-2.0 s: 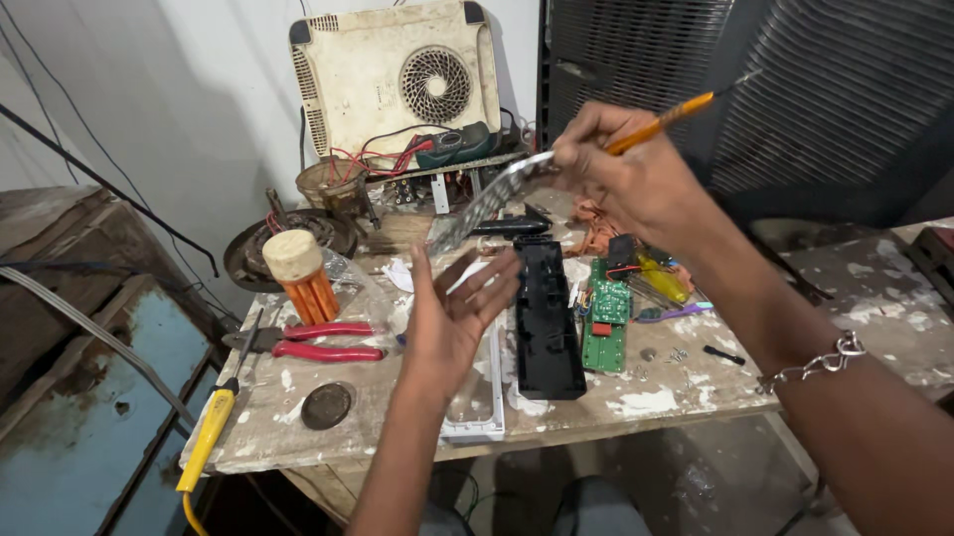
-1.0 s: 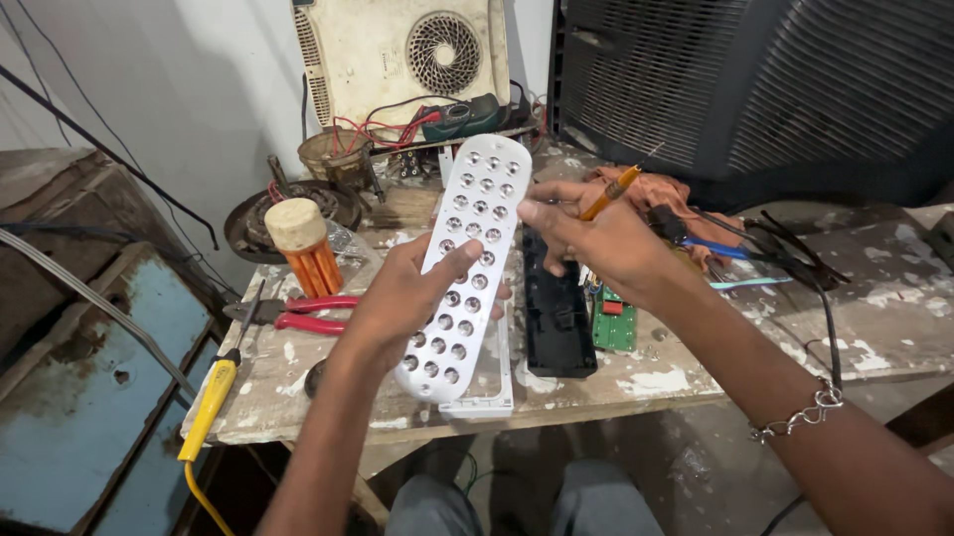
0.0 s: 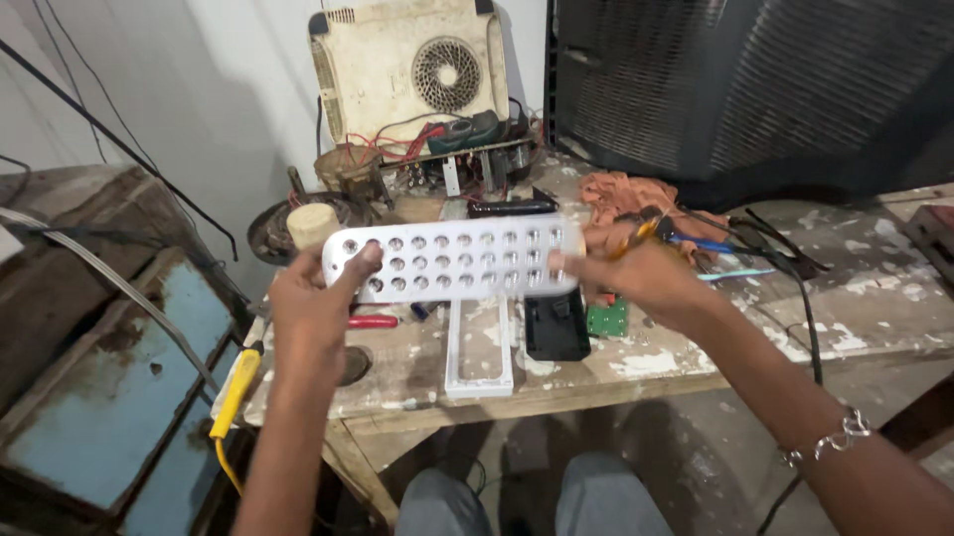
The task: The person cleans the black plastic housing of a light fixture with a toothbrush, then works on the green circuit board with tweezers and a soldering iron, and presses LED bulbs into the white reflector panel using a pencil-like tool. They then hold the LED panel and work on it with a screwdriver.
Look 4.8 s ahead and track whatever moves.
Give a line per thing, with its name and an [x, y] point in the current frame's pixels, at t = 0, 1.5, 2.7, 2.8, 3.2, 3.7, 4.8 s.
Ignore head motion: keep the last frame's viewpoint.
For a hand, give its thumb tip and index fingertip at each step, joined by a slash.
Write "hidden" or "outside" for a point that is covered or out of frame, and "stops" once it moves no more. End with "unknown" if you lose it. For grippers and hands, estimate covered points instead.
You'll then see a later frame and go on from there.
silver-white LED reflector panel: [453, 259] [527, 301] [559, 291] [557, 288] [530, 270] [496, 266] [495, 275]
small orange screwdriver: [638, 235] [591, 308] [593, 304] [600, 304] [585, 316] [578, 332] [558, 354]
left hand: [375, 256]/[362, 242] [424, 320]/[418, 310] [438, 312]/[444, 303] [432, 306]/[436, 295] [399, 252]/[429, 246] [398, 215]/[418, 196] [403, 198]/[414, 189]
right hand: [556, 267]/[564, 284] [637, 270]/[638, 291] [668, 260]/[665, 287] [650, 261]/[662, 285] [621, 284]/[647, 291] [592, 323]/[606, 287] [565, 353]/[577, 288]

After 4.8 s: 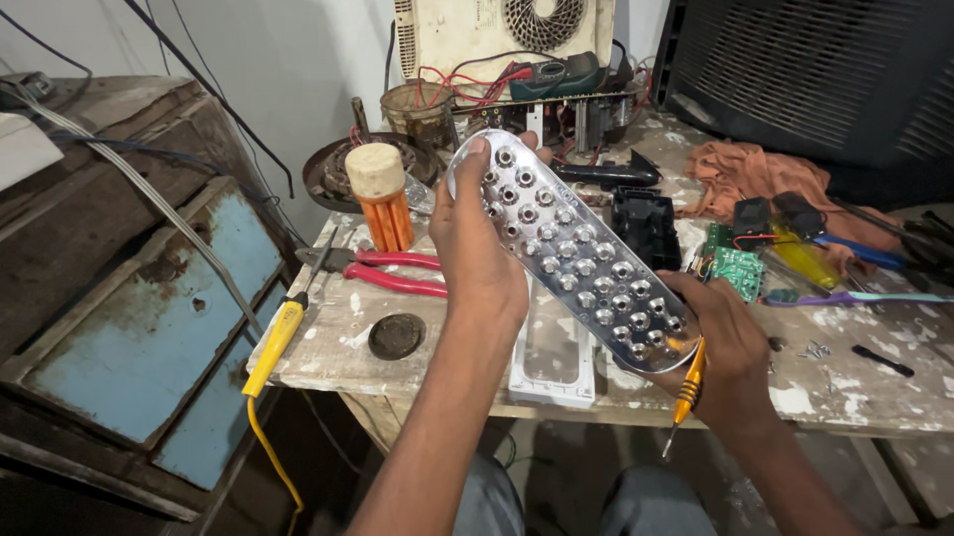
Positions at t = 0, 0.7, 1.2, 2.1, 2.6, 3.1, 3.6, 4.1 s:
silver-white LED reflector panel: [574, 250] [587, 239] [574, 258] [578, 418] [603, 454] [620, 476] [503, 451] [352, 495]
small orange screwdriver: [690, 386] [694, 385] [699, 382] [847, 280] [842, 320] [840, 331] stops
left hand: [480, 147]/[493, 137] [467, 143]/[536, 120] [454, 143]/[526, 139] [552, 263]/[592, 278] [608, 315]/[643, 352] [620, 341]/[654, 367] [466, 324]/[499, 329] [315, 377]/[348, 382]
right hand: [638, 350]/[670, 280] [643, 343]/[676, 277] [676, 323]/[676, 268] [838, 297]/[821, 262] [830, 332]/[830, 316] [848, 323]/[854, 308] [610, 342]/[610, 318] [411, 372]/[381, 347]

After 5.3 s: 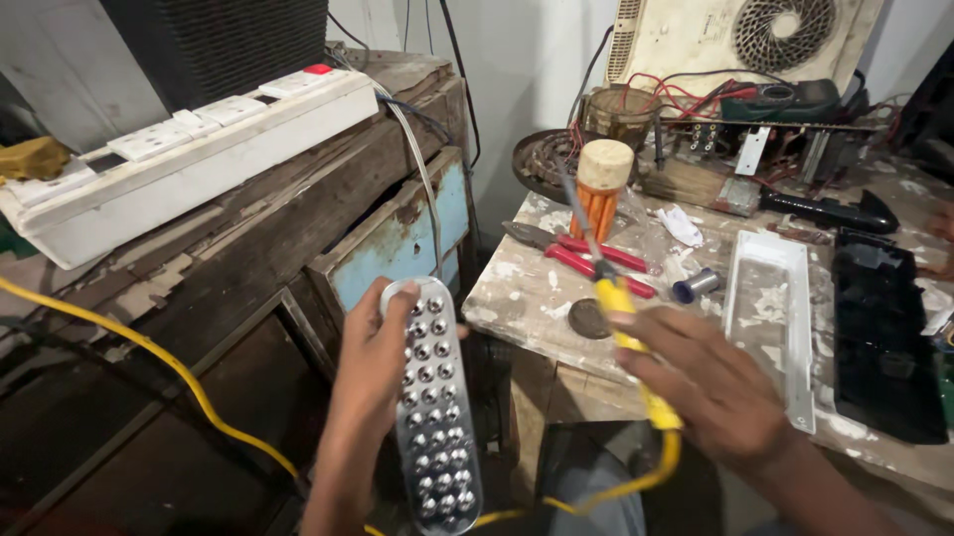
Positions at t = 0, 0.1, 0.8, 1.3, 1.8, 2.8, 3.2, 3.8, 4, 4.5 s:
silver-white LED reflector panel: [435, 405] [450, 389] [616, 374] [645, 393] [646, 396] [643, 397] [645, 399] [649, 398] [654, 400] [661, 403]
yellow soldering iron: [616, 301] [667, 299] outside [859, 449] [833, 452] [794, 468] [791, 466] [783, 472] [785, 473] [785, 484]
left hand: [408, 289]/[425, 292] [422, 276]/[438, 274] [610, 266]/[621, 264] [647, 283]/[633, 271] [650, 283]/[622, 253] [652, 284]/[640, 278] [657, 285]/[647, 289] [664, 288]/[645, 279] [668, 284]/[649, 277] [671, 288]/[659, 292]
right hand: [633, 369]/[625, 340] [680, 373]/[689, 349] outside outside outside outside outside outside/[768, 535] outside/[772, 535] outside/[784, 535]

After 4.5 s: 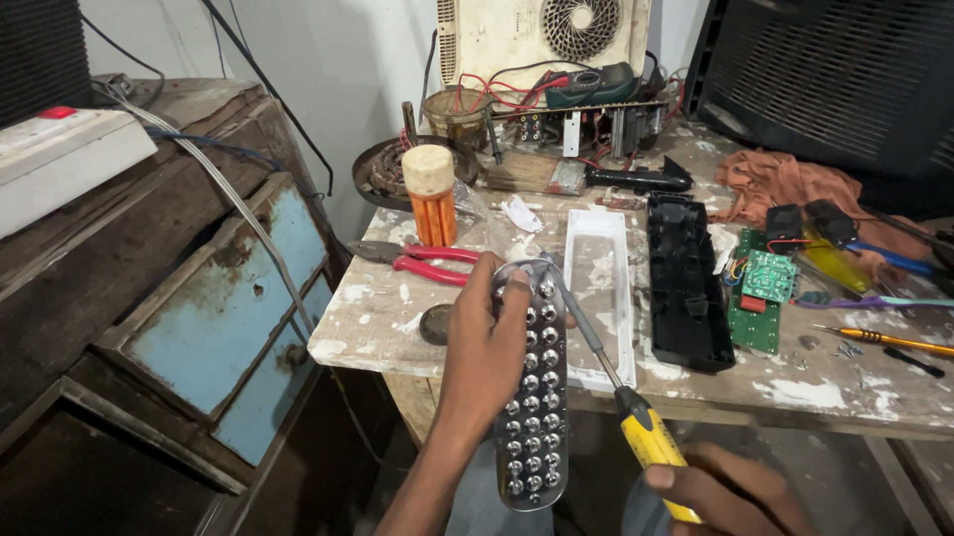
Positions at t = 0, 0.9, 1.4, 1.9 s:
yellow soldering iron: [644, 430] [673, 426] [661, 439] [663, 443]
left hand: [521, 276]/[516, 281] [527, 279]/[530, 292] [526, 279]/[530, 295] [528, 280]/[539, 276]
right hand: [677, 502]/[660, 474] [706, 497]/[699, 470] [700, 514]/[691, 478] [706, 510]/[697, 479]

